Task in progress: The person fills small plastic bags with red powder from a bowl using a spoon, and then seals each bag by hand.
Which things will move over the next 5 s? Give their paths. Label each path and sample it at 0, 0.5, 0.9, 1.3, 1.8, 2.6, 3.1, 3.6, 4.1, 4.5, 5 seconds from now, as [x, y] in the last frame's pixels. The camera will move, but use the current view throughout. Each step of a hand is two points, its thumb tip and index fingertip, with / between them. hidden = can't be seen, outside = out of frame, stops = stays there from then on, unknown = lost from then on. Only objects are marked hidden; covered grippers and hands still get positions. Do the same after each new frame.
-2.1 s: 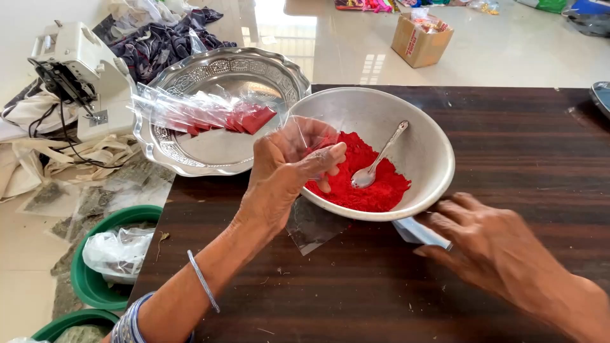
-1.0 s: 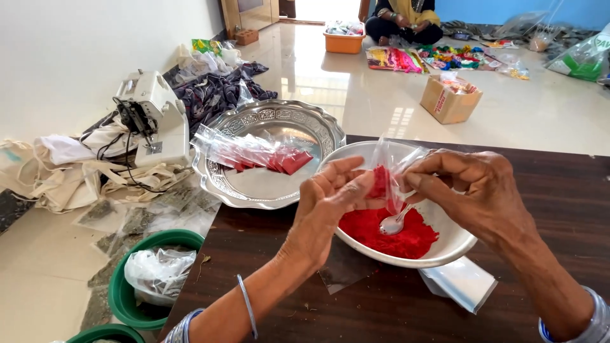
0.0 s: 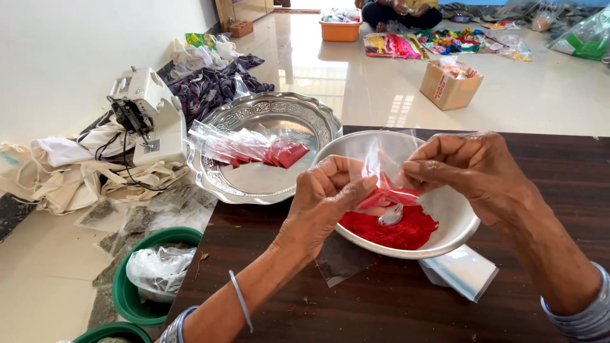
small clear plastic bag of red powder: [383, 178] [378, 176] [383, 171] [375, 181] [381, 209] [376, 201] [363, 185] [374, 185] [376, 197] [367, 200] [370, 201]
left hand: [371, 181]/[371, 175] [378, 205]/[373, 169] [365, 182]/[367, 165] [372, 196]/[371, 180] [385, 247]/[395, 167] [380, 189]/[407, 166] [369, 182]/[388, 162] [382, 199]/[395, 175] [393, 216]/[408, 170] [392, 225]/[401, 196] [388, 225]/[395, 190]
right hand: [415, 171]/[410, 168] [411, 175]/[406, 175] [403, 185]/[395, 190] [405, 191]/[410, 191] [406, 197]/[396, 187] [406, 171]/[402, 151] [434, 148]/[428, 144] [383, 193]/[370, 174] [391, 203]/[386, 183] [388, 207]/[371, 172] [391, 208]/[379, 184]

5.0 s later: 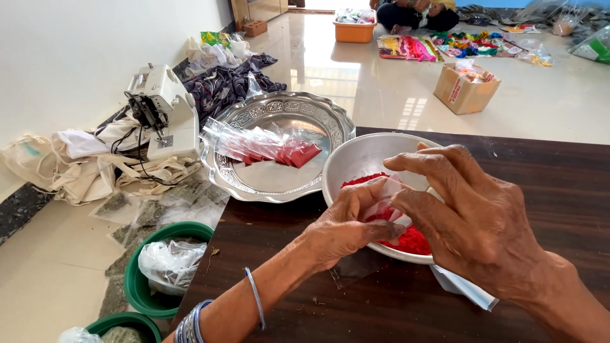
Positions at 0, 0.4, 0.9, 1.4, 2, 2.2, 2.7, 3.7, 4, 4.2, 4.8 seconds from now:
small clear plastic bag of red powder: [386, 207] [394, 216] [395, 207] [402, 208] [411, 210] [411, 216] [407, 222] [407, 245] [407, 227] [413, 233] [409, 239]
left hand: [404, 232]/[411, 196] [402, 241]/[420, 198] [409, 226]/[425, 206] [405, 226]/[410, 166] [393, 226]/[406, 168] [393, 225]/[407, 170] [419, 250]/[412, 176] [410, 223]/[412, 222] [404, 206]/[412, 219] [415, 215]/[416, 220] [406, 211]/[419, 214]
right hand: [408, 216]/[397, 190] [424, 225]/[407, 201] [444, 194]/[446, 170] [429, 213]/[432, 216] [411, 215]/[408, 225] [417, 217]/[409, 217] [427, 221]/[423, 219] [430, 246]/[437, 231] [446, 209]/[440, 194] [449, 216]/[440, 196] [435, 232]/[426, 210]

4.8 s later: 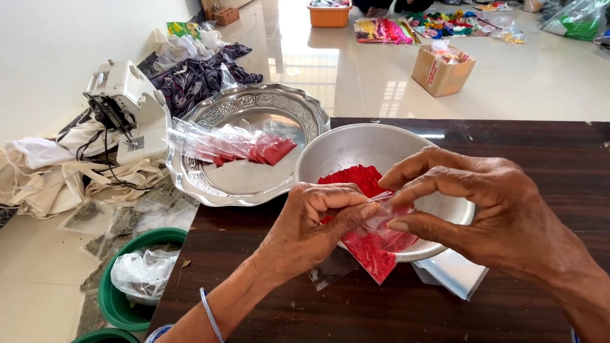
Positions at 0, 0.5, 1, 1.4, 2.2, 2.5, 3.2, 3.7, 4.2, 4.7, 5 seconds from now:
small clear plastic bag of red powder: [377, 240] [388, 257] [387, 264] [390, 270] [385, 267] [382, 252] [357, 232] [326, 336] outside outside outside
left hand: [372, 212]/[386, 212] [387, 236]/[397, 240] [384, 240]/[400, 238] [384, 246]/[401, 252] [381, 242]/[400, 249] [377, 240]/[377, 234] [354, 224]/[346, 217] [322, 330]/[293, 336] [317, 338]/[310, 336] [320, 341]/outside outside
right hand: [402, 231]/[393, 209] [409, 218]/[391, 211] [410, 238]/[393, 229] [414, 229]/[396, 223] [412, 236]/[399, 235] [405, 234]/[403, 230] [417, 246]/[415, 233] outside/[338, 309] [338, 331]/[338, 315] [333, 342]/[329, 324] [332, 339]/[327, 321]

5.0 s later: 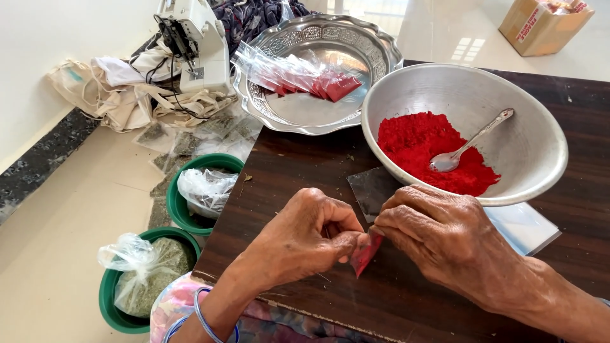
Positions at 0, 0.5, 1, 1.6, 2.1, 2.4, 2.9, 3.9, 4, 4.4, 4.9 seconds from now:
small clear plastic bag of red powder: [365, 252] [363, 255] [352, 272] [408, 137] [423, 132] [429, 127] [417, 136] [442, 153] [437, 150] [451, 156] [442, 150]
left hand: [366, 242]/[356, 250] [353, 241]/[356, 238] [361, 246]/[341, 251] [395, 93]/[380, 112] [438, 89]/[422, 100] [430, 182]/[472, 86] [424, 189]/[446, 139] [433, 202]/[465, 143] [432, 200]/[468, 141] [429, 205]/[462, 136] [438, 202]/[473, 137]
right hand: [383, 240]/[381, 223] [382, 241]/[377, 224] [380, 255]/[368, 231] [440, 157]/[436, 132] [447, 142]/[453, 133] [446, 138]/[461, 119] [440, 170]/[425, 136] [522, 124]/[520, 110] [493, 157]/[490, 125] [487, 143]/[484, 122] [482, 150]/[472, 125]

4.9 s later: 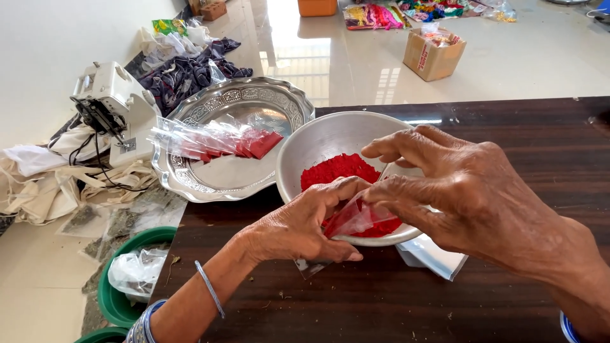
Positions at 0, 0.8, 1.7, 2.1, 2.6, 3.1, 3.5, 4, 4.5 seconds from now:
small clear plastic bag of red powder: [355, 215] [337, 199] [329, 189] [331, 190] [322, 182] [319, 180] [324, 183] [338, 192] [346, 193]
metal spoon: [384, 172] [387, 169] [388, 196] [382, 193] [371, 194] [383, 185] [421, 152] [411, 165] [389, 163]
left hand: [363, 266]/[382, 194] [343, 242]/[360, 183] [333, 235]/[344, 186] [333, 237]/[346, 187] [325, 225]/[336, 176] [327, 223]/[338, 167] [329, 228]/[338, 173] [342, 236]/[338, 190] [352, 234]/[337, 170]
right hand: [385, 215]/[370, 193] [416, 150]/[413, 145] [419, 179]/[416, 179] [400, 185]/[398, 178] [400, 172]/[397, 167] [417, 158]/[415, 153] [476, 115]/[472, 116] [463, 120]/[459, 120] [438, 140]/[438, 133]

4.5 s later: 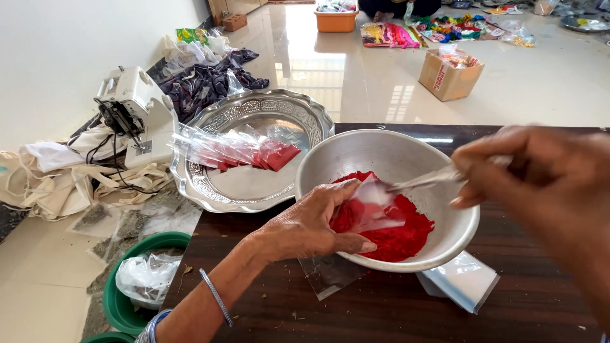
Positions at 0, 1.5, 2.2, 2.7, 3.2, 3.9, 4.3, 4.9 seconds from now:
small clear plastic bag of red powder: [364, 212] [380, 205] [382, 190] [386, 208] [381, 193] [385, 201] [386, 205] [387, 196]
metal spoon: [412, 184] [419, 228] stops
left hand: [369, 254]/[355, 187] [354, 192]/[394, 176] [363, 215]/[367, 204] [372, 246]/[382, 203] [369, 222]/[373, 197] [367, 190]/[375, 196] [360, 184]/[363, 179] [369, 206]/[383, 187]
right hand: [465, 164]/[464, 156] [417, 200]/[414, 196] [421, 215]/[430, 208] [415, 217]/[411, 210] [415, 209]/[412, 203] [418, 200]/[409, 193] [418, 195]/[409, 190] [420, 196]/[414, 192]

